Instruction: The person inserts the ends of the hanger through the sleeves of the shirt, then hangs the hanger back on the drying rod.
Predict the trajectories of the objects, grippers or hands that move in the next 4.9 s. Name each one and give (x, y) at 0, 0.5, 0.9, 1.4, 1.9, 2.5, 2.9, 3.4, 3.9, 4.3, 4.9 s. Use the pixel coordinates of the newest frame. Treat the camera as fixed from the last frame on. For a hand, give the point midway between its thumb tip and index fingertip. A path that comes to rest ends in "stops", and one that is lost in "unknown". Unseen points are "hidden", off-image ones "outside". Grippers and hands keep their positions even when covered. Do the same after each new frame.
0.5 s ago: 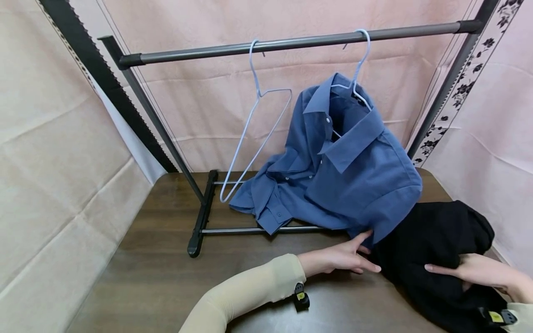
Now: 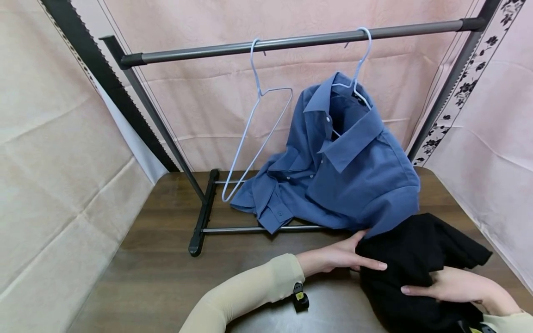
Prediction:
black button-up shirt: (412, 262) (369, 273) (335, 270) (301, 271) (282, 266) (278, 266) (278, 261) (288, 240) (293, 203) (295, 204) (302, 230)
left hand: (375, 244) (349, 248) (317, 247) (286, 243) (266, 238) (261, 235) (263, 231) (267, 207) (259, 178) (265, 191) (284, 239)

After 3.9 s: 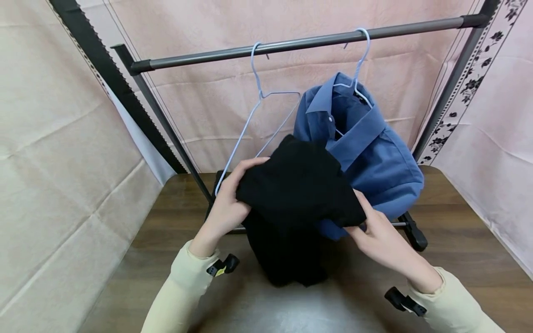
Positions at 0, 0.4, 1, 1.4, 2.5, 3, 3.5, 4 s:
black button-up shirt: (296, 202) (298, 203) (306, 229) (305, 240) (300, 254) (297, 236) (306, 212) (301, 237)
left hand: (262, 177) (268, 189) (288, 238) (295, 284) (271, 247) (259, 219) (251, 202) (262, 232)
right hand: (338, 205) (334, 200) (335, 224) (335, 227) (317, 243) (322, 229) unknown

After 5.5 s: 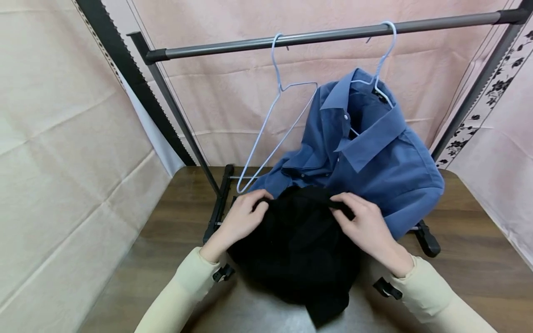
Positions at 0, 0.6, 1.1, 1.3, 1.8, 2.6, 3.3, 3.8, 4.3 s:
black button-up shirt: (300, 248) (297, 231) (295, 244) (296, 244) (292, 249) (300, 240) (306, 209) (301, 161) (306, 167)
left hand: (267, 202) (237, 174) (250, 185) (253, 185) (268, 187) (271, 182) (251, 136) (220, 95) (223, 105)
right hand: (330, 205) (369, 189) (353, 200) (345, 199) (307, 226) (344, 189) (367, 127) (398, 63) (407, 55)

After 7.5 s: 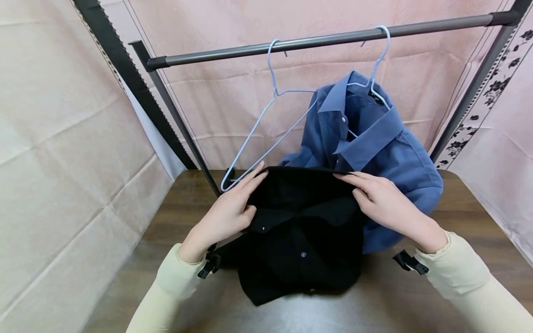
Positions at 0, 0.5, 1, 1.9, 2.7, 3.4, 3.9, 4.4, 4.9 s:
light blue wire hanger: (273, 117) (273, 117) (273, 117) (273, 117) (273, 117) (278, 117) (280, 108) (264, 128) (249, 164)
left hand: (257, 187) (265, 189) (275, 193) (267, 187) (254, 143) (261, 150) (262, 158) (241, 184) (220, 210)
right hand: (342, 181) (340, 179) (346, 178) (342, 175) (341, 178) (341, 180) (342, 180) (345, 176) (351, 170)

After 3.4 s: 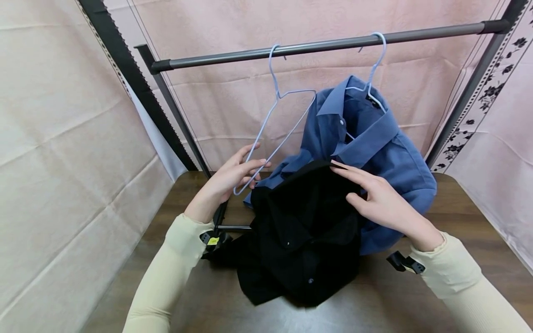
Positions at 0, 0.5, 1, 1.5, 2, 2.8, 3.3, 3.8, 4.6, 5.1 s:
black button-up shirt: (302, 237) (303, 237) (303, 236) (304, 233) (304, 231) (301, 230) (298, 227) (298, 229) (305, 222) (305, 227)
light blue wire hanger: (277, 119) (280, 110) (264, 130) (249, 164) (246, 189) (261, 197) (275, 191) (276, 189) (255, 180) (263, 187)
left hand: (261, 151) (262, 159) (242, 184) (220, 209) (210, 226) (220, 229) (236, 223) (244, 221) (234, 216) (241, 222)
right hand: (339, 180) (340, 181) (342, 177) (348, 171) (350, 166) (336, 166) (317, 166) (304, 173) (344, 153) (331, 155)

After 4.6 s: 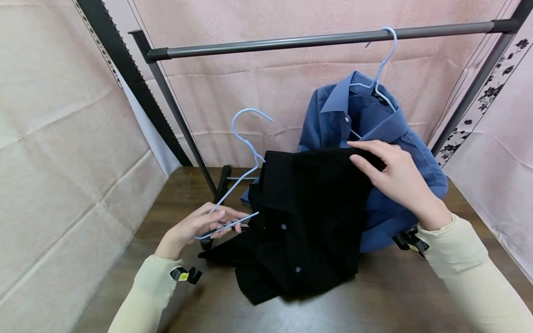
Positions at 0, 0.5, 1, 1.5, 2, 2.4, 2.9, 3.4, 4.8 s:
black button-up shirt: (308, 222) (310, 228) (314, 230) (316, 221) (320, 220) (321, 220) (320, 230) (318, 225) (322, 237)
light blue wire hanger: (258, 179) (266, 185) (274, 192) (265, 190) (264, 190) (265, 192) (278, 195) (273, 194) (326, 199)
left hand: (234, 215) (242, 222) (252, 225) (248, 226) (247, 227) (248, 229) (257, 228) (262, 229) (283, 226)
right hand: (349, 152) (337, 153) (305, 164) (354, 149) (387, 160) (374, 153) (324, 169) (331, 163) (328, 190)

